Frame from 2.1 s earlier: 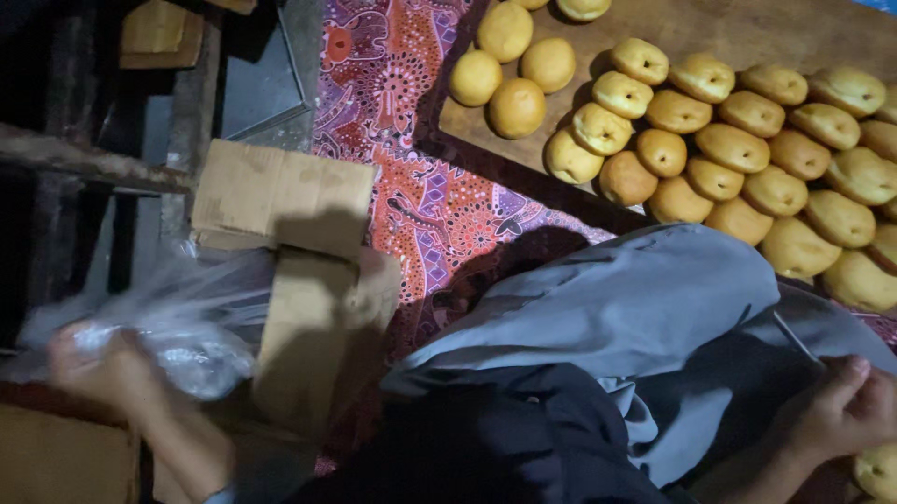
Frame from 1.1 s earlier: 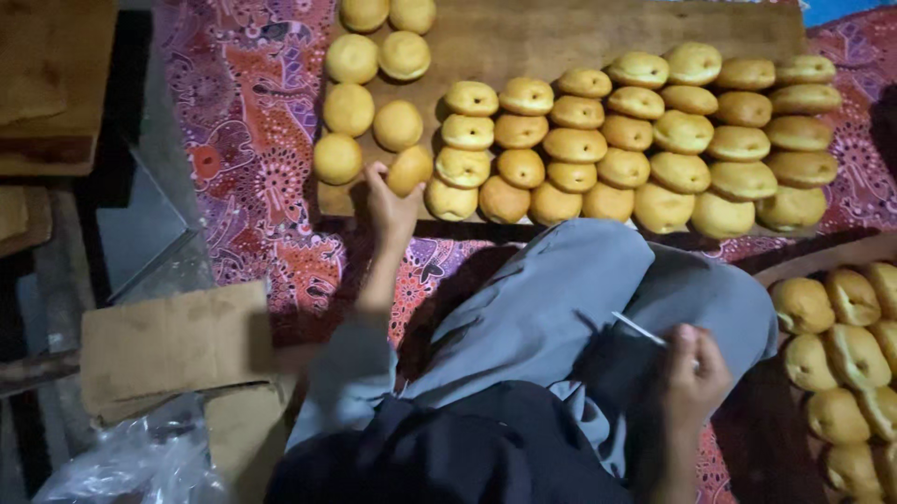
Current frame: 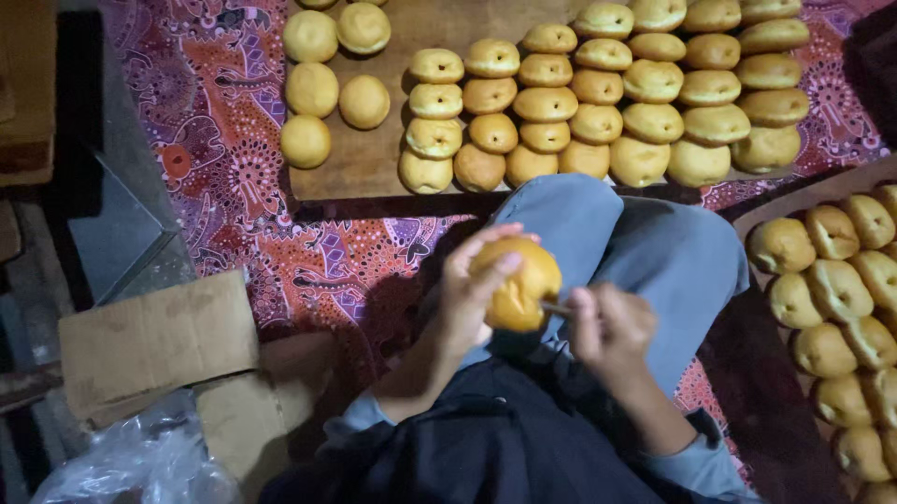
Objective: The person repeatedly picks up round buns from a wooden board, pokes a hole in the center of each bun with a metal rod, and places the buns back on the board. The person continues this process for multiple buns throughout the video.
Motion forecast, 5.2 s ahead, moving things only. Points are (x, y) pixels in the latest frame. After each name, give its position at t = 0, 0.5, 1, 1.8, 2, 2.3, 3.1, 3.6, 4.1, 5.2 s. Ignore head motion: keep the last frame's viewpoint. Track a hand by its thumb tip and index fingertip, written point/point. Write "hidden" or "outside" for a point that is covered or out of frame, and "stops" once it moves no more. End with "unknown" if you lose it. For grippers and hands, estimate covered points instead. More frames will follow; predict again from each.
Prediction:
tapered metal rod: (558, 308) (568, 286) (570, 266) (574, 233) (575, 224) (610, 229) (613, 254) (555, 266) (568, 315) hidden
golden-brown round bun: (516, 283) (533, 282) (539, 278) (497, 239) (429, 188) (384, 157) (366, 157) stops
golden round bun: (364, 102) (364, 102) (364, 102) (364, 102) (364, 102) (364, 102) (372, 97) (459, 194) (521, 285) (519, 281)
left hand: (518, 257)/(523, 232) (530, 263)/(528, 238) (536, 255)/(537, 231) (515, 277)/(494, 203) (433, 225)/(432, 171) (363, 181)/(380, 155) (384, 101)/(351, 68) (436, 168)/(430, 155) (531, 270)/(545, 246) (521, 238)/(532, 230)
right hand: (564, 280)/(565, 296) (584, 262)/(580, 275) (584, 253)/(579, 263) (537, 213)/(538, 228) (608, 196)/(598, 220) (650, 204)/(638, 229) (650, 239)/(638, 255) (572, 276)/(578, 265) (593, 315)/(600, 326) (557, 251)/(554, 267)

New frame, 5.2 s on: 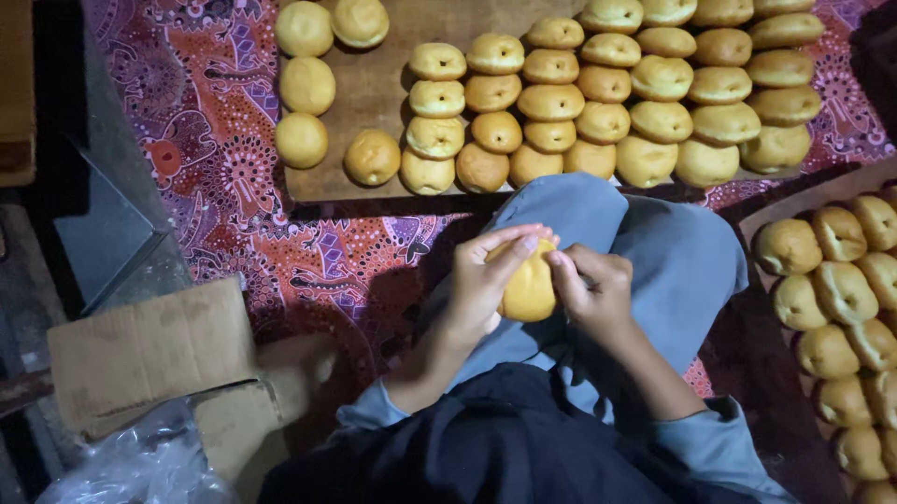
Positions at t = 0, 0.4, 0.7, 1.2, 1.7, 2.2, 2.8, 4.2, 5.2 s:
tapered metal rod: hidden hidden hidden (574, 172) (617, 163) (609, 169) (536, 206) hidden (630, 144)
golden round bun: (527, 281) (513, 267) (506, 250) (408, 137) (371, 115) (375, 127) stops
golden round bun: (360, 21) (360, 21) (360, 21) (360, 21) (360, 21) (362, 10) (478, 168) (559, 285) (376, 81)
left hand: (530, 239)/(541, 230) (516, 227)/(527, 222) (497, 217)/(506, 206) (413, 167)/(403, 102) (354, 94)/(372, 78) (375, 22)/outside (449, 158)/(460, 140) (564, 250)/(570, 233) (371, 93)/(391, 61)
right hand: (566, 251)/(563, 267) (544, 236)/(544, 250) (533, 209)/(537, 228) (610, 140)/(595, 170) (653, 134)/(637, 162) (643, 145)/(629, 171) (563, 220)/(569, 216) (597, 262)/(594, 273) (677, 120)/(662, 151)

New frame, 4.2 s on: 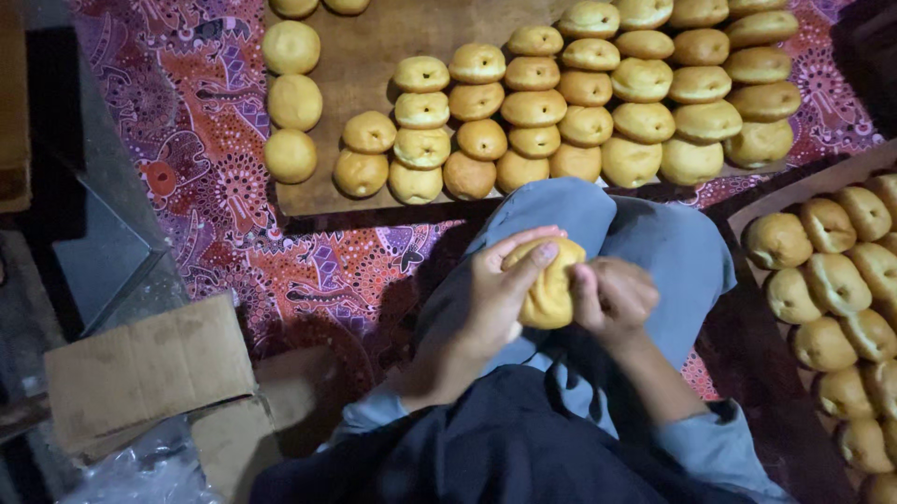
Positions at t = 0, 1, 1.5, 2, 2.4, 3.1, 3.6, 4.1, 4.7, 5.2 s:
tapered metal rod: hidden (615, 140) (619, 156) (577, 158) (571, 232) hidden hidden hidden (812, 302) (768, 328)
golden round bun: (547, 283) (364, 91) (368, 98) stops
golden round bun: (346, 4) (336, 0) outside (455, 46) (530, 188) (568, 290) (558, 291) (537, 244) (354, 56) (371, 62)
left hand: (550, 248)/(556, 230) (360, 103)/(378, 70) outside/(315, 1) (429, 48)/(424, 28) (509, 170)/(514, 150) (569, 256)/(576, 243) (569, 260)/(576, 246) (564, 271)/(545, 204) (354, 66)/(358, 31) (322, 71)/(313, 42)
right hand: (584, 258)/(582, 269) (659, 114)/(647, 145) (655, 129)/(646, 152) (598, 159)/(599, 157) (592, 239)/(598, 245) (595, 285)/(596, 296) (587, 275)/(584, 285) (565, 231)/(569, 238) (766, 289)/(797, 284) (625, 286)/(690, 255)

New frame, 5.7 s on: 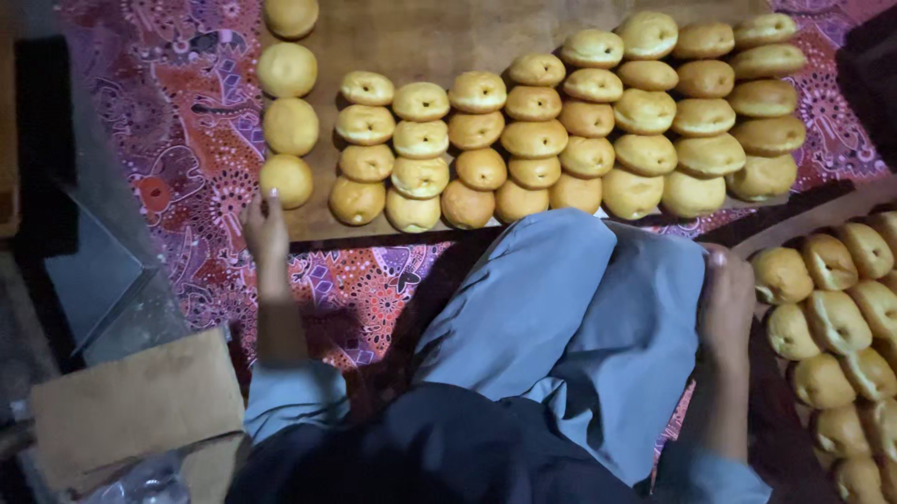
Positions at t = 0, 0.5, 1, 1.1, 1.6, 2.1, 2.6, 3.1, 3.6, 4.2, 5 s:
tapered metal rod: (743, 422) (707, 437) (698, 457) (681, 439) (660, 427) (619, 435) (601, 438) (577, 418) (577, 407) (580, 372) (584, 329)
golden round bun: (286, 181) (378, 226) (567, 373) (566, 373) (565, 397) (561, 407) (564, 418) (557, 409) (568, 414) (557, 406) (406, 297)
left hand: (275, 186)/(265, 189) (364, 228)/(345, 205) (563, 361)/(541, 312) (569, 369)/(545, 317) (548, 378)/(550, 323) (541, 363)/(546, 326) (520, 355)/(525, 331) (540, 365)/(542, 324) (558, 363)/(564, 330) (554, 355)/(559, 328) (416, 295)/(388, 240)
right hand: (713, 263)/(703, 252) (721, 433)/(741, 411) (707, 474)/(742, 476) (692, 455)/(723, 455) (686, 435)/(697, 435) (653, 454)/(671, 462) (633, 468)/(647, 478) (601, 435)/(609, 445) (596, 397)/(594, 409) (591, 376)/(586, 387) (629, 314)/(617, 327)

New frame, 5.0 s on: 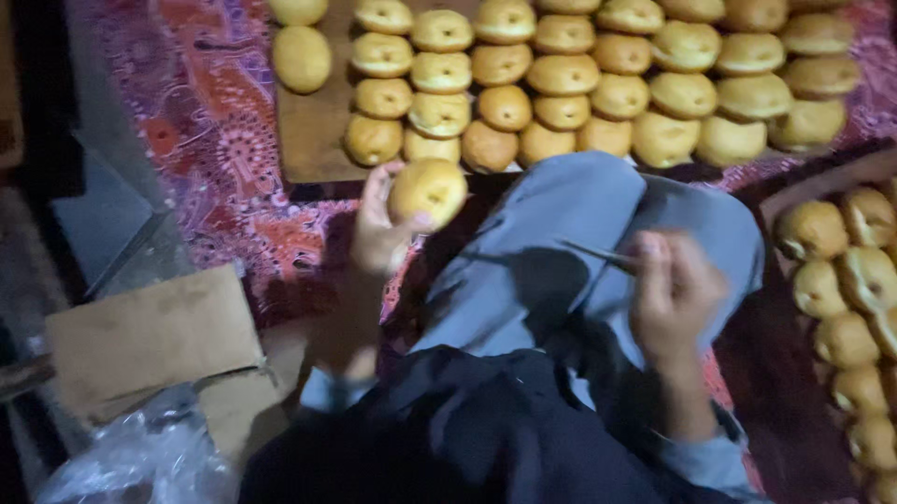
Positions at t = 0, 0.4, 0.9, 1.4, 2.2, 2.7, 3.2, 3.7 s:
tapered metal rod: (603, 255) (684, 239) (687, 253) (691, 262) (634, 357) (642, 375) (622, 370) hidden
golden round bun: (428, 195) (333, 137) (332, 130) (326, 142) stops
golden round bun: (301, 59) (301, 59) (301, 59) (326, 60) (554, 314) (583, 346) (574, 348) (569, 340)
left hand: (433, 219)/(407, 163) (332, 152)/(319, 108) (350, 156)/(336, 106) (335, 64)/(297, 50) (562, 320)/(575, 262) (604, 354)/(621, 308) (596, 336)/(607, 318) (602, 327)/(610, 300)
right hand: (651, 237)/(637, 254) (732, 235)/(714, 253) (732, 256)/(717, 270) (719, 285)/(716, 279) (688, 371)/(691, 378) (662, 357)/(659, 367) (642, 355)/(641, 368) (619, 337)/(620, 345)

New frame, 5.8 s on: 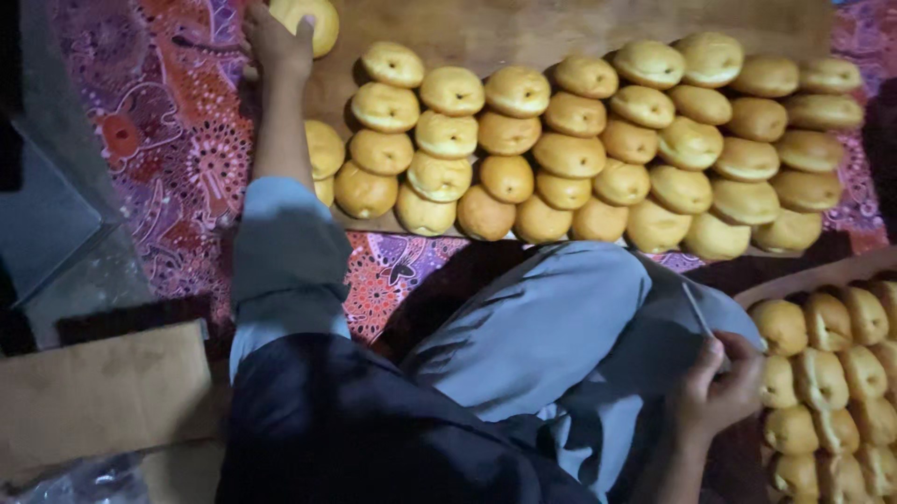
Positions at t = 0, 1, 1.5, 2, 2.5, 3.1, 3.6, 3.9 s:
tapered metal rod: (699, 315) (686, 502) outside (640, 463) (620, 397) (609, 386) (613, 390) (639, 440)
pale yellow round bun: (306, 24) outside outside outside (639, 501) (633, 493) (624, 492) outside
left hand: (310, 5)/outside (601, 461)/(609, 368) (603, 476)/(617, 429) (580, 420)/(590, 384) (563, 376)/(574, 351) (554, 367)/(566, 343) (556, 370)/(566, 342) (585, 408)/(589, 375)
right hand: (717, 341)/(716, 344) outside outside outside outside/(856, 502) (708, 399)/(730, 368) (713, 377)/(702, 353) outside/(778, 500)

